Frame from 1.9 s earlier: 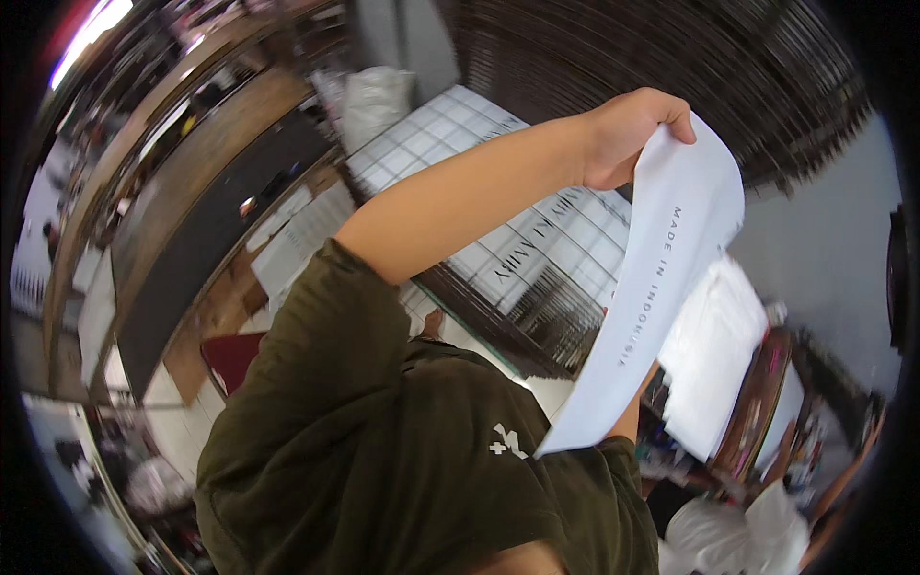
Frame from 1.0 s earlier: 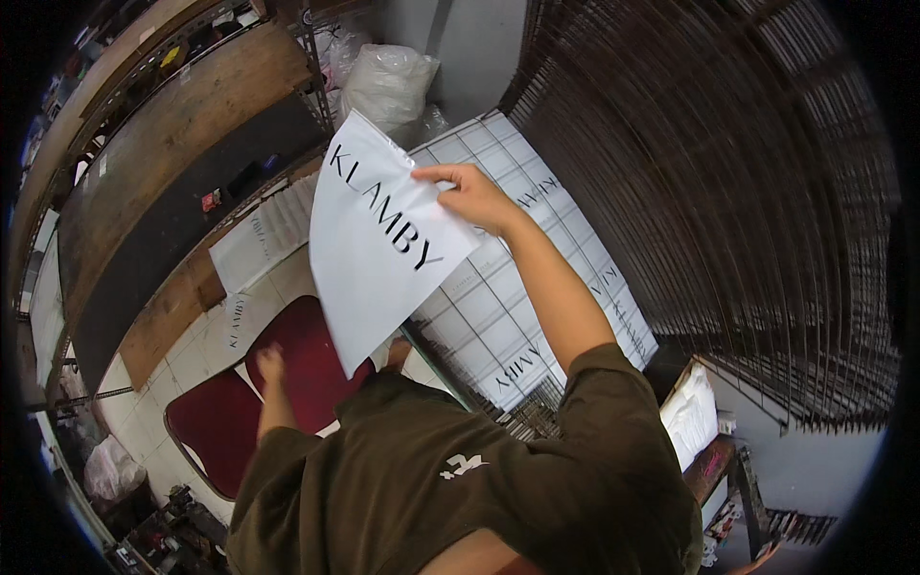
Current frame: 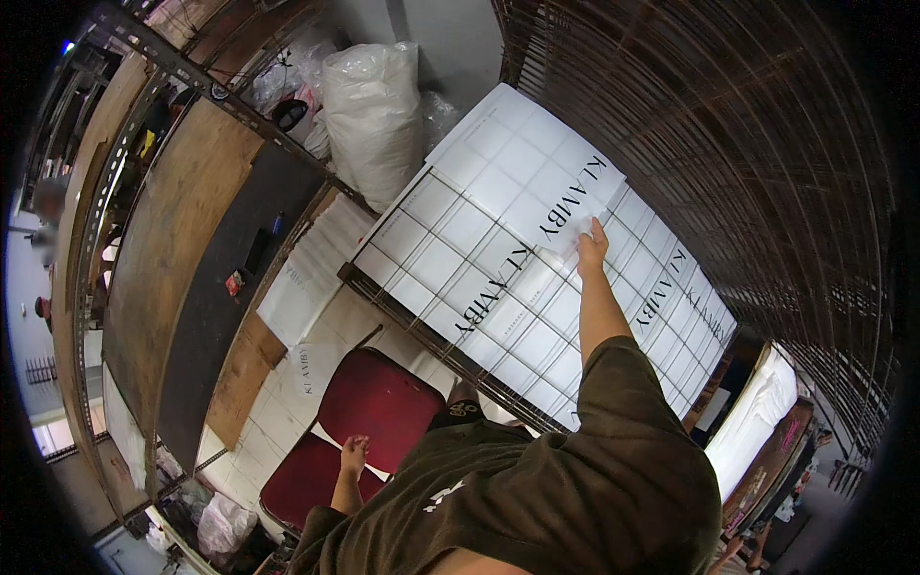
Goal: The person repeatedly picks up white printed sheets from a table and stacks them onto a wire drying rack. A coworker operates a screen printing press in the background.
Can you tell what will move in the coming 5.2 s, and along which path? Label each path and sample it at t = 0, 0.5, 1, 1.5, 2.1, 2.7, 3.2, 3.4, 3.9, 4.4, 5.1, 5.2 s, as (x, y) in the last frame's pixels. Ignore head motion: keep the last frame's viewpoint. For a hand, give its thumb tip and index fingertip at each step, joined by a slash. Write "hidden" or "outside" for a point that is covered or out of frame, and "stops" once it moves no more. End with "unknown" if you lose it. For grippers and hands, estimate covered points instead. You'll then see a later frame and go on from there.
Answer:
white KLAMBY printed sheet: hidden hidden hidden hidden (780, 532) (780, 532) (752, 513) (744, 530) outside (714, 536) (607, 396) (614, 385)
left hand: (366, 439)/(364, 438) (361, 428)/(357, 427) (359, 415)/(356, 412) (423, 385)/(419, 379) (479, 399)/(476, 388) (544, 430)/(538, 418) (571, 448)/(569, 432) (668, 478)/(668, 460) (743, 537)/(747, 528) (767, 521)/(770, 502) (553, 275)/(542, 278) (557, 265)/(546, 267)
right hand: (580, 237)/(592, 218) (578, 237)/(589, 217) (579, 239)/(593, 226) (640, 413)/(649, 403) (663, 486)/(668, 484) (717, 524)/(710, 503) (712, 481)/(712, 476) (722, 487)/(720, 477) (674, 506)/(683, 498) (717, 466)/(711, 451) (640, 413)/(640, 414) (643, 408)/(644, 409)

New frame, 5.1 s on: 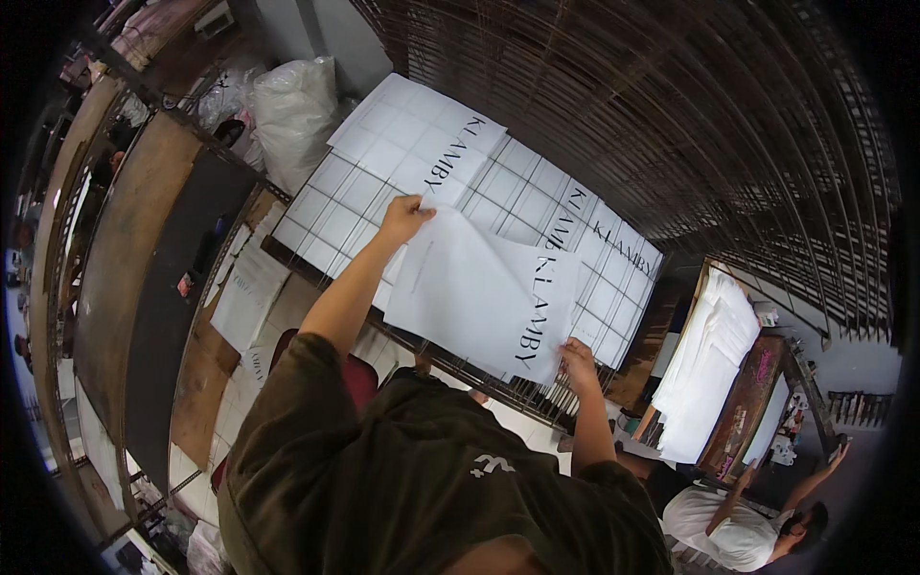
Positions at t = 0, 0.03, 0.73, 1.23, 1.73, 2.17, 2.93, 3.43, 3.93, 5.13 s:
white KLAMBY printed sheet: (482, 295) (487, 283) (534, 192) (534, 198) (536, 207) (517, 198) stops
white KLAMBY printed sheet: hidden hidden hidden hidden hidden hidden (776, 504) (776, 504) (776, 504) (706, 487)
left hand: (435, 213)/(425, 217) (439, 204)/(429, 207) (343, 289)/(335, 279) (315, 373)/(309, 367) (325, 377)/(318, 370) (364, 378)/(359, 370) (436, 420)/(433, 404) (440, 427)/(439, 412) (431, 440)/(431, 423) (690, 441)/(686, 431)
right hand: (562, 348)/(562, 348) (564, 342)/(564, 343) (580, 267)/(584, 265) (581, 262)/(583, 258) (578, 264)/(587, 259) (570, 376)/(579, 365) (587, 455)/(593, 448) (625, 439)/(628, 436) (686, 469)/(676, 448) (672, 446)/(674, 435)

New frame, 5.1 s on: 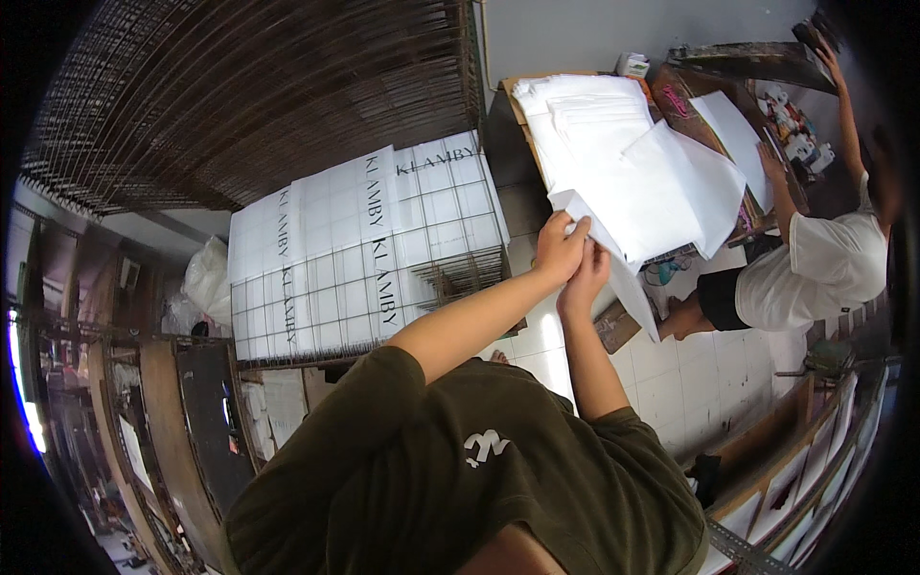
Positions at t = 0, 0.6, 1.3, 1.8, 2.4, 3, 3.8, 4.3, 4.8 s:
white KLAMBY printed sheet: (611, 237) (299, 240) (215, 346) (198, 311) (250, 313) (258, 314) (262, 315) (266, 314) (270, 314)
left hand: (585, 221)/(581, 218) (282, 152)/(308, 129) (208, 353)/(213, 355) (181, 304)/(175, 305) (367, 483)/(370, 488) (329, 445)/(332, 448) (332, 456)/(334, 460) (334, 460)/(337, 462) (334, 414)/(332, 414)
right hand: (583, 245)/(583, 234) (551, 185)/(505, 203) (334, 306)/(332, 298) (283, 307)/(285, 299) (318, 301)/(321, 290) (323, 299)/(328, 287) (320, 303)/(323, 289) (322, 304)/(323, 283) (519, 245)/(526, 242)

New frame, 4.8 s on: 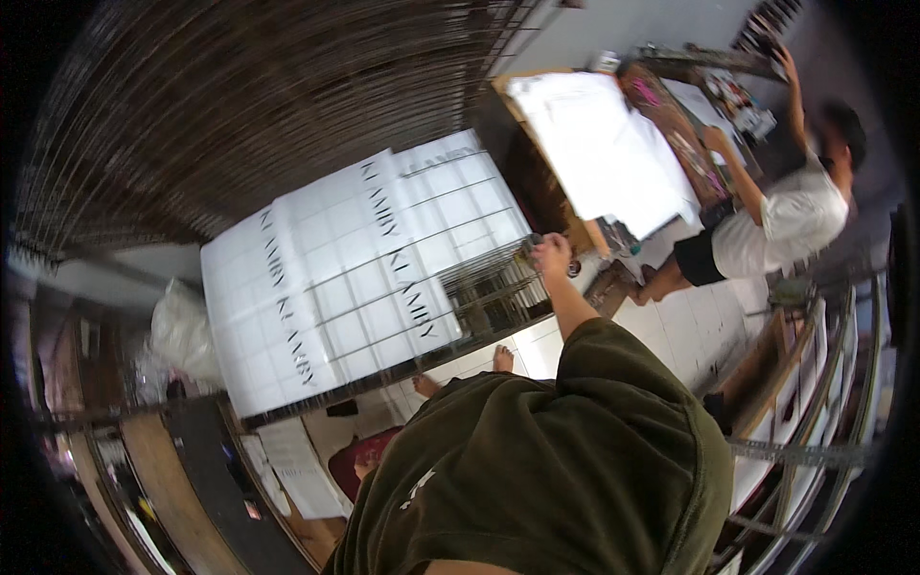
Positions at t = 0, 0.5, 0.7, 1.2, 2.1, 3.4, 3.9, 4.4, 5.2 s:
white KLAMBY printed sheet: (700, 115) (700, 115) (644, 175) (679, 214) (454, 302) (370, 311) (378, 311) (386, 311) (386, 311)
left hand: (373, 448)/(368, 449) (392, 404)/(383, 402) (413, 395)/(403, 393) (635, 218)/(627, 223) (326, 280)/(325, 251) (309, 424)/(299, 420) (319, 455)/(314, 455) (294, 418)/(287, 416) (374, 400)/(367, 397)
right hand: (547, 238)/(548, 234) (666, 218)/(646, 216) (633, 211)/(629, 211) (625, 225)/(621, 224) (523, 209)/(502, 207) (458, 289)/(455, 281) (464, 287)/(455, 280) (468, 286)/(468, 270) (564, 329)/(566, 317)

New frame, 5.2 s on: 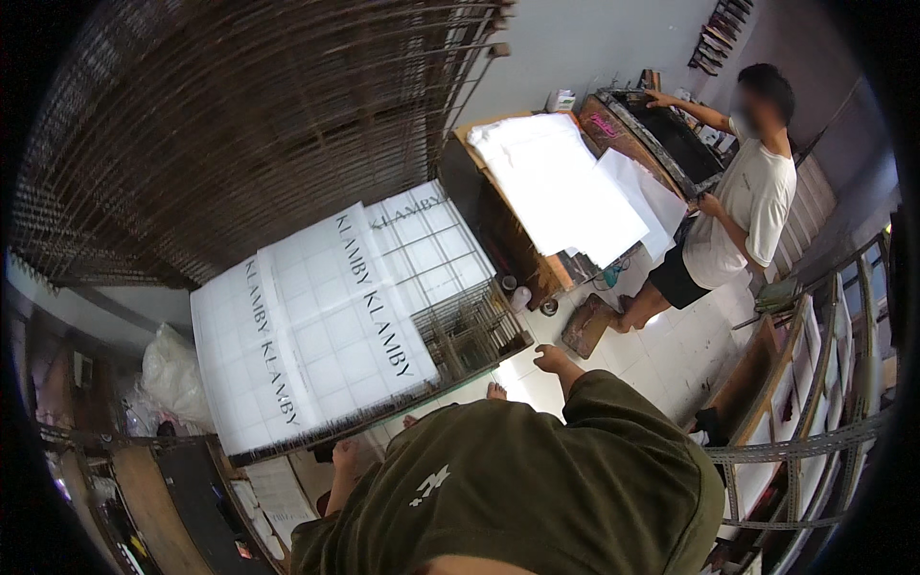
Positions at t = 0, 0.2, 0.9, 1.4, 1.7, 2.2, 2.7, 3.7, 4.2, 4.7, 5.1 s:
white KLAMBY printed sheet: hidden hidden hidden (668, 136) (668, 136) (668, 136) (582, 215) (505, 223) (422, 190) (420, 247) (421, 246)
left hand: (357, 442)/(350, 441) (388, 432)/(377, 429) (478, 388)/(475, 387) (491, 404)/(495, 400) (484, 400)/(485, 392) (462, 383)/(458, 384) (533, 304)/(523, 307) (427, 199)/(432, 200) (350, 198)/(348, 198) (404, 309)/(397, 311) (398, 373)/(389, 369)
right hand: (535, 360)/(537, 348) (542, 341)/(541, 329) (594, 338)/(592, 331) (581, 328)/(579, 321) (617, 260)/(611, 262) (626, 228)/(612, 232) (575, 255)/(570, 254) (583, 182)/(571, 179) (492, 156)/(480, 154) (486, 270)/(486, 269) (541, 345)/(542, 346)

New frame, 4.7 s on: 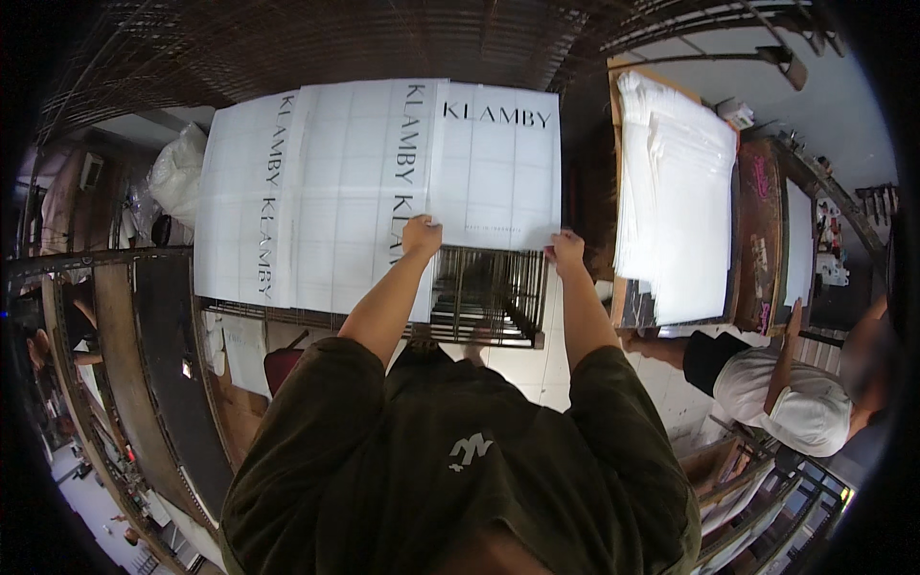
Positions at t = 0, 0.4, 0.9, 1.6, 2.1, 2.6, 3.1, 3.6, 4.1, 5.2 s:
left hand: (439, 227)/(431, 223) (391, 306)/(383, 295) (346, 439)/(341, 430) (351, 440)/(347, 424) (505, 405)/(528, 398) (531, 432)/(529, 425) (497, 410)/(500, 405) (495, 414)/(499, 412) (500, 415)/(500, 407) (484, 396)/(487, 391)
right hand: (551, 234)/(552, 232) (550, 348)/(551, 347) (555, 452)/(553, 448) (562, 466)/(564, 452) (574, 451)/(586, 448) (564, 476)/(570, 466) (556, 466)/(555, 453) (565, 467)/(570, 459) (565, 479)/(571, 474) (602, 423)/(598, 407)

